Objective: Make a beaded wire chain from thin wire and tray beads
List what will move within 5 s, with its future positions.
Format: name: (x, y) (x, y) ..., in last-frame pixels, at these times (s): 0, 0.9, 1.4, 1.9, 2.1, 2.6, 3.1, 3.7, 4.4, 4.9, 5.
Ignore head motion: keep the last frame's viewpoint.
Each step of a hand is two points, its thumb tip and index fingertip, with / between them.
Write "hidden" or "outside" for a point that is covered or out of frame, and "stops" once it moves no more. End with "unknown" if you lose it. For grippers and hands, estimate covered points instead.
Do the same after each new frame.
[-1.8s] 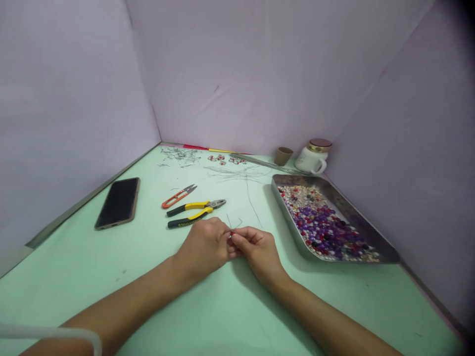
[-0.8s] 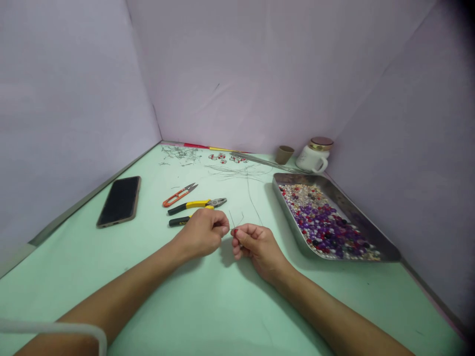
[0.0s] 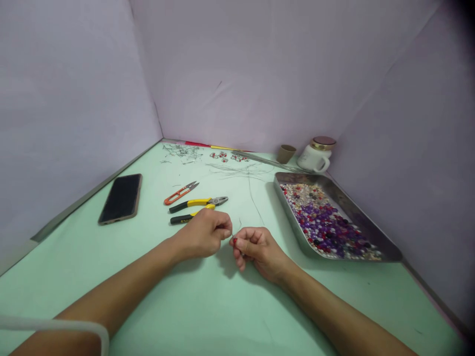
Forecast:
beaded wire chain with red bead: (234, 241) (239, 226) (239, 236) (240, 237) (239, 237) (240, 237) (237, 228) (233, 232) (232, 231) (236, 226) (235, 226)
left hand: (223, 233)/(224, 240) (233, 224)/(233, 232) (236, 240)/(235, 247) (236, 243)/(234, 247) (234, 244)/(232, 248) (238, 242)/(238, 246) (234, 235)/(232, 238) (228, 241)/(230, 243) (224, 236)/(227, 242) (234, 232)/(232, 233) (234, 232)/(232, 233)
right hand: (234, 239)/(235, 245) (249, 216)/(243, 218) (240, 224)/(241, 229) (238, 223)/(240, 229) (239, 221)/(240, 227) (242, 219)/(244, 228) (239, 233)/(239, 236) (243, 238)/(234, 241) (237, 237)/(233, 243) (237, 231)/(235, 235) (236, 231)/(235, 234)

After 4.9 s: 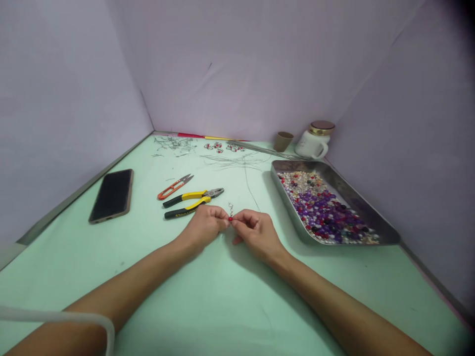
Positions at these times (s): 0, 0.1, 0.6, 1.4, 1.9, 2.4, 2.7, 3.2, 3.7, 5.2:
beaded wire chain with red bead: (231, 218) (231, 217) (229, 215) (231, 214) (230, 213) (229, 214) (231, 214) (228, 215) (227, 214) (224, 199)
left hand: (229, 223)/(227, 225) (229, 224)/(227, 225) (232, 219)/(227, 224) (231, 221)/(229, 225) (229, 220)/(228, 225) (226, 222)/(226, 228) (226, 222)/(226, 227) (226, 222)/(224, 220) (226, 220)/(224, 221) (227, 200)/(220, 204)
right hand: (232, 222)/(231, 227) (231, 223)/(230, 226) (233, 219)/(231, 219) (232, 216)/(233, 219) (230, 218)/(234, 220) (230, 220)/(235, 221) (230, 221)/(235, 222) (232, 217)/(232, 220) (231, 216)/(231, 220) (322, 187)/(316, 186)

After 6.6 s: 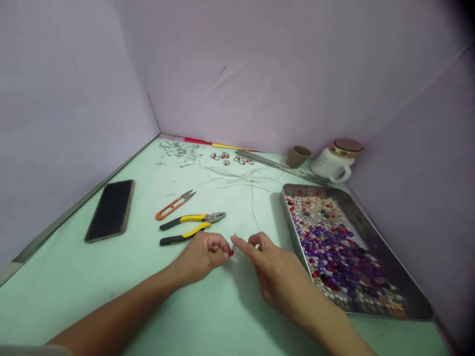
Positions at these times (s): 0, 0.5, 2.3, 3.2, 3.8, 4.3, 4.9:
beaded wire chain with red bead: (232, 251) (231, 249) (227, 247) (228, 245) (215, 234) (219, 246) (220, 249)
small white pearl bead: hidden hidden hidden hidden (238, 255) (231, 265) (229, 272)
left hand: (229, 256)/(226, 259) (231, 255)/(227, 259) (230, 250)/(221, 250) (228, 248)/(225, 251) (218, 236)/(213, 237) (219, 250)/(217, 253) (221, 255)/(217, 257)
right hand: (264, 268)/(232, 238) (265, 265)/(234, 244) (353, 271)/(345, 269) (327, 261)/(320, 259) (239, 258)/(235, 260) (230, 267)/(226, 269) (224, 282)/(229, 274)

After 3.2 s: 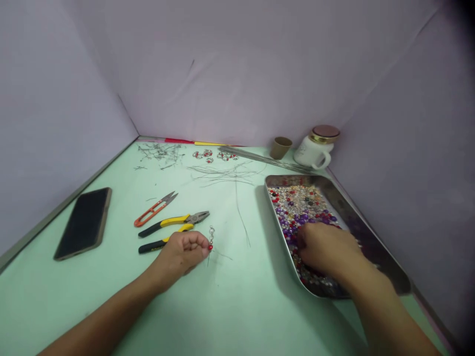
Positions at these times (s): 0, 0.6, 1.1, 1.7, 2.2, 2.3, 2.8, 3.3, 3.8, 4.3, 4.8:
beaded wire chain with red bead: (210, 245) (193, 236) (196, 248) (196, 251) (200, 257) (200, 257) (202, 263) (192, 331) (208, 272) (208, 267) (203, 273)
small white pearl bead: hidden (216, 256) (211, 266) (209, 275) (209, 274) (209, 273) (200, 280) hidden hidden hidden (203, 267)
left hand: (210, 249)/(207, 252) (196, 237)/(191, 239) (195, 252)/(194, 255) (197, 257)/(194, 260) (200, 263)/(197, 266) (201, 262)/(198, 265) (200, 271)/(193, 273) (183, 324)/(184, 334) (185, 234)/(190, 235) (205, 268)/(206, 261) (202, 262)/(201, 268)
right hand: (311, 250)/(305, 249) (216, 259)/(215, 260) (210, 269)/(207, 271) (203, 286)/(209, 276) (203, 284)/(210, 276) (204, 284)/(209, 276) (223, 257)/(222, 255) (187, 340)/(198, 330) (203, 282)/(202, 276) (203, 276)/(205, 269) (202, 280)/(203, 265)

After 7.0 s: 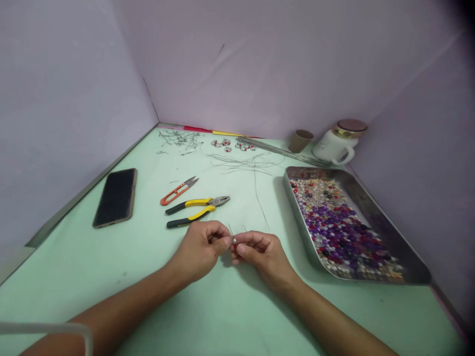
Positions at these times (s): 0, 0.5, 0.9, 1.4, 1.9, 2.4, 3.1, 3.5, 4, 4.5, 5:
beaded wire chain with red bead: (234, 243) (236, 243) (236, 250) (238, 245) (232, 247) (232, 263) hidden hidden (236, 240) (238, 241) (236, 244)
small white pearl bead: (235, 241) (237, 243) (236, 251) (238, 247) (233, 249) hidden hidden hidden hidden (238, 243) (237, 244)
left hand: (233, 238)/(231, 246) (234, 241)/(233, 247) (231, 246)/(230, 251) (220, 219)/(218, 224) (231, 237)/(232, 233) (230, 253)/(230, 268) (235, 234)/(226, 240) (233, 248)/(239, 252) (224, 238)/(225, 247) (230, 236)/(232, 231) (233, 245)/(236, 248)
right hand: (237, 249)/(234, 241) (237, 244)/(236, 246) (236, 252)/(237, 255) (237, 251)/(237, 252) (232, 250)/(233, 253) (225, 263)/(234, 267) (225, 257)/(231, 266) (228, 251)/(234, 257) (236, 242)/(237, 245) (239, 244)/(238, 246) (237, 246)/(236, 248)

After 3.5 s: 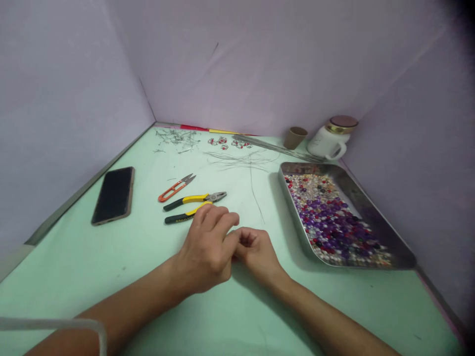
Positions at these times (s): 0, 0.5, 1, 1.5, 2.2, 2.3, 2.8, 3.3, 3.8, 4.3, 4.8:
beaded wire chain with red bead: hidden (232, 232) (233, 233) (232, 236) (233, 240) (234, 238) (240, 229) (239, 227) (241, 229) (232, 248) (232, 239)
small white pearl bead: hidden hidden (234, 234) (233, 236) (233, 240) (234, 238) (237, 236) (239, 233) (242, 230) (233, 248) hidden
left hand: (229, 239)/(235, 243) (221, 230)/(222, 238) (226, 229)/(228, 225) (229, 237)/(232, 239) (226, 238)/(231, 245) (225, 236)/(233, 241) (231, 234)/(241, 231) (232, 234)/(239, 237) (231, 221)/(228, 236) (228, 239)/(221, 246) (230, 239)/(229, 247)
right hand: (224, 243)/(230, 249) (232, 233)/(233, 237) (234, 235)/(234, 238) (232, 237)/(233, 240) (233, 240)/(236, 245) (233, 240)/(235, 245) (235, 229)/(237, 232) (239, 228)/(239, 231) (244, 232)/(241, 233) (234, 247)/(233, 250) (227, 252)/(235, 260)

